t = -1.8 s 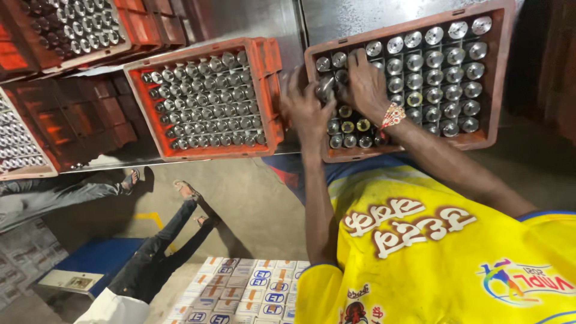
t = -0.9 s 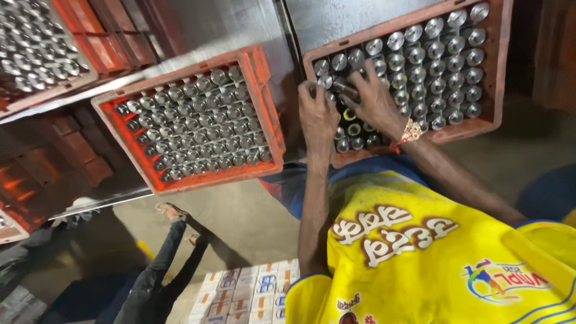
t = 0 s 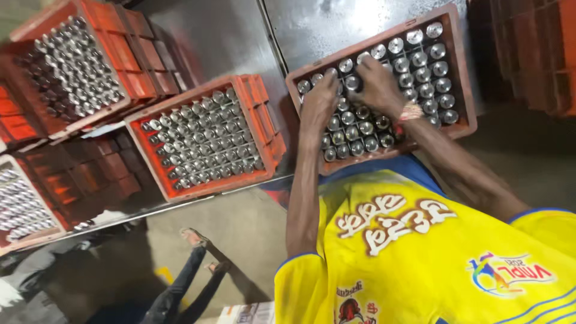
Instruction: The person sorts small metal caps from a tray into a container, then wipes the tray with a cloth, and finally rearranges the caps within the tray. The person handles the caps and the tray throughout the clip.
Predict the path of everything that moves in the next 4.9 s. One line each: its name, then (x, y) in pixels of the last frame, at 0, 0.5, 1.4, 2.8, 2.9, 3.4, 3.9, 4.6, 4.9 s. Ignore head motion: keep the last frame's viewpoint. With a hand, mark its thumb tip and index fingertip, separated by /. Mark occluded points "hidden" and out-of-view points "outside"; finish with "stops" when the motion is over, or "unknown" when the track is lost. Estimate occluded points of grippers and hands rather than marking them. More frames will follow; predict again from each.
steel cylindrical cap: hidden hidden hidden (389, 71) (384, 72) (400, 78) hidden hidden hidden
steel cylindrical cap: hidden hidden hidden (422, 68) (433, 73) (413, 67) hidden hidden hidden
steel cylindrical cap: (437, 51) (437, 51) hidden hidden hidden hidden (431, 58) (451, 55) (434, 56)
left hand: (333, 90)/(334, 81) (337, 101)/(331, 78) (367, 78)/(368, 67) (396, 76)/(393, 57) (387, 77)/(382, 59) (408, 81)/(405, 65) (352, 98)/(349, 88) (315, 125)/(301, 111) (318, 118)/(303, 108)
right hand: (355, 94)/(366, 77) (349, 96)/(356, 77) (415, 72)/(419, 57) (419, 70)/(433, 60) (440, 75)/(448, 65) (407, 78)/(414, 61) (421, 73)/(433, 54) (438, 61)/(451, 47) (426, 64)/(433, 49)

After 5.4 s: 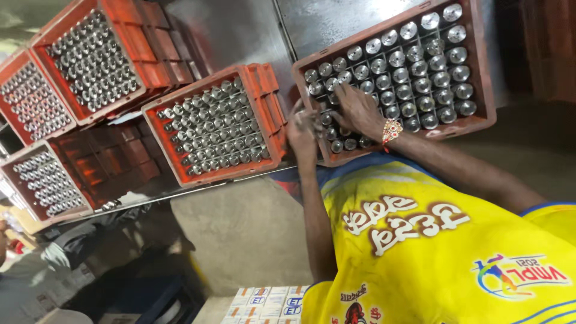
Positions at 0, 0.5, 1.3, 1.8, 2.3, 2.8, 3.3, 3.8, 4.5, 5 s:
steel cylindrical cap: (308, 119) (316, 104) hidden hidden hidden hidden hidden hidden hidden hidden
steel cylindrical cap: hidden hidden hidden (335, 105) (348, 89) hidden hidden hidden hidden hidden
steel cylindrical cap: hidden hidden hidden hidden hidden (337, 108) (344, 81) hidden hidden hidden
steel cylindrical cap: hidden hidden hidden hidden hidden hidden hidden (416, 85) (430, 71) hidden
left hand: (321, 119)/(309, 108) (322, 109)/(320, 100) (342, 110)/(346, 87) (343, 106)/(334, 90) (347, 94)/(352, 83) (334, 95)/(340, 91) (341, 106)/(349, 80) (372, 82)/(385, 67) (385, 94)/(378, 73) (374, 95)/(374, 74)
right hand: (330, 113)/(336, 87) (338, 107)/(343, 89) (368, 91)/(371, 77) (364, 101)/(378, 83) (367, 91)/(376, 75) (387, 86)/(399, 68) (393, 91)/(407, 70) (422, 86)/(427, 67) (418, 76)/(429, 65) (442, 81)/(458, 67)

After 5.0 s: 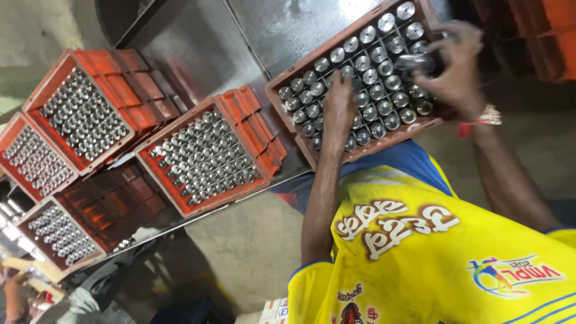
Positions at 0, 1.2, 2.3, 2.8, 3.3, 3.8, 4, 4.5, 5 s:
steel cylindrical cap: hidden hidden hidden hidden (297, 140) (311, 137) hidden hidden hidden
steel cylindrical cap: hidden hidden hidden (318, 111) (331, 119) hidden hidden hidden hidden
steel cylindrical cap: hidden hidden hidden hidden hidden hidden hidden (378, 100) (351, 109)
left hand: (352, 96)/(348, 77) (381, 83)/(379, 62) (321, 127)/(307, 118) (319, 133)/(301, 119) (303, 137)/(291, 126) (316, 140)/(308, 128) (319, 131)/(313, 118) (331, 117)/(330, 108) (336, 121)/(324, 109)
right hand: (414, 72)/(427, 56) (418, 67)/(424, 45) (409, 61)/(415, 49) (337, 128)/(322, 120) (329, 126)/(323, 109) (338, 120)/(340, 108) (350, 118)/(352, 100) (372, 92)/(364, 85) (349, 111)/(350, 101)

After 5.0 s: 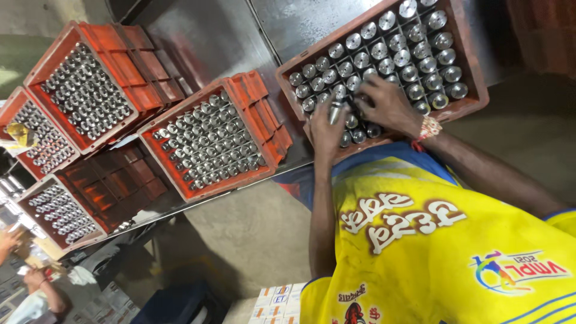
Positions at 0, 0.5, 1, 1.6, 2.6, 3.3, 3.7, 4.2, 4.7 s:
steel cylindrical cap: hidden (373, 91) (355, 105) (377, 103) hidden hidden hidden hidden hidden
steel cylindrical cap: hidden hidden hidden hidden (388, 73) (394, 86) hidden hidden hidden
steel cylindrical cap: hidden hidden hidden hidden hidden (447, 63) (469, 58) (451, 67) (449, 59)
left hand: (346, 110)/(334, 97) (363, 106)/(370, 89) (350, 98)/(351, 82) (381, 109)/(373, 85) (404, 77)/(398, 66) (398, 93)/(393, 80) (340, 128)/(337, 121) (333, 143)/(322, 132) (333, 145)/(316, 132)
right hand: (360, 101)/(362, 90) (389, 98)/(397, 76) (394, 93)/(403, 74) (422, 81)/(435, 64) (426, 76)/(437, 64) (444, 73)/(457, 57) (448, 74)/(468, 49) (439, 72)/(445, 65) (342, 139)/(338, 129)

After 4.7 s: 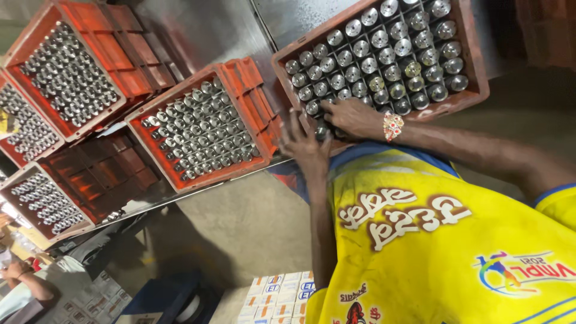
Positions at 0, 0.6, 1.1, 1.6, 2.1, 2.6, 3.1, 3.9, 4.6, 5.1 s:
steel cylindrical cap: (328, 104) (348, 113) (332, 115) hidden hidden hidden hidden hidden hidden hidden
steel cylindrical cap: hidden hidden hidden hidden (342, 96) (328, 126) (341, 111) hidden hidden hidden
steel cylindrical cap: hidden hidden hidden hidden (359, 104) (360, 103) (372, 106) hidden hidden hidden
steel cylindrical cap: hidden hidden hidden hidden hidden hidden hidden (363, 105) (351, 114) (373, 97)
steel cylindrical cap: hidden hidden hidden hidden hidden hidden hidden (401, 95) (428, 93) (407, 96)
left hand: (329, 136)/(311, 123) (328, 127)/(314, 121) (329, 132)/(319, 118) (340, 129)/(328, 112) (347, 119)/(346, 109) (335, 128)/(327, 115) (352, 120)/(344, 103) (363, 114)/(362, 99) (357, 112)/(355, 91) (376, 111)/(379, 94)
right hand: (338, 130)/(334, 120) (348, 124)/(339, 107) (345, 129)/(331, 114) (355, 108)/(358, 95) (362, 113)/(367, 100) (359, 113)/(363, 95) (379, 113)/(377, 95) (388, 98)/(392, 87) (428, 95)/(425, 75) (402, 98)/(406, 83)

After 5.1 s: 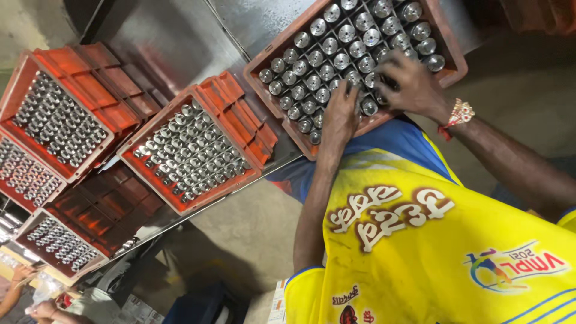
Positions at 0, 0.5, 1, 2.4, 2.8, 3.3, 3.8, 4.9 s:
steel cylindrical cap: hidden (386, 63) (381, 76) hidden hidden hidden hidden hidden
steel cylindrical cap: hidden (409, 62) (433, 51) hidden hidden hidden hidden hidden
steel cylindrical cap: hidden hidden hidden hidden hidden (314, 131) (284, 163) (321, 139)
steel cylindrical cap: hidden hidden hidden hidden hidden (329, 127) (314, 118) hidden
left hand: (359, 103)/(359, 86) (388, 76)/(395, 57) (391, 81)/(386, 70) (346, 109)/(343, 101) (321, 142)/(312, 134) (319, 137)/(311, 131) (278, 169)/(271, 159) (328, 144)/(316, 132)
right hand: (383, 85)/(384, 70) (408, 73)/(414, 55) (422, 65)/(427, 39) (435, 61)/(452, 43) (434, 57)/(438, 46) (341, 130)/(325, 125) (322, 128)/(321, 121) (344, 125)/(340, 117)

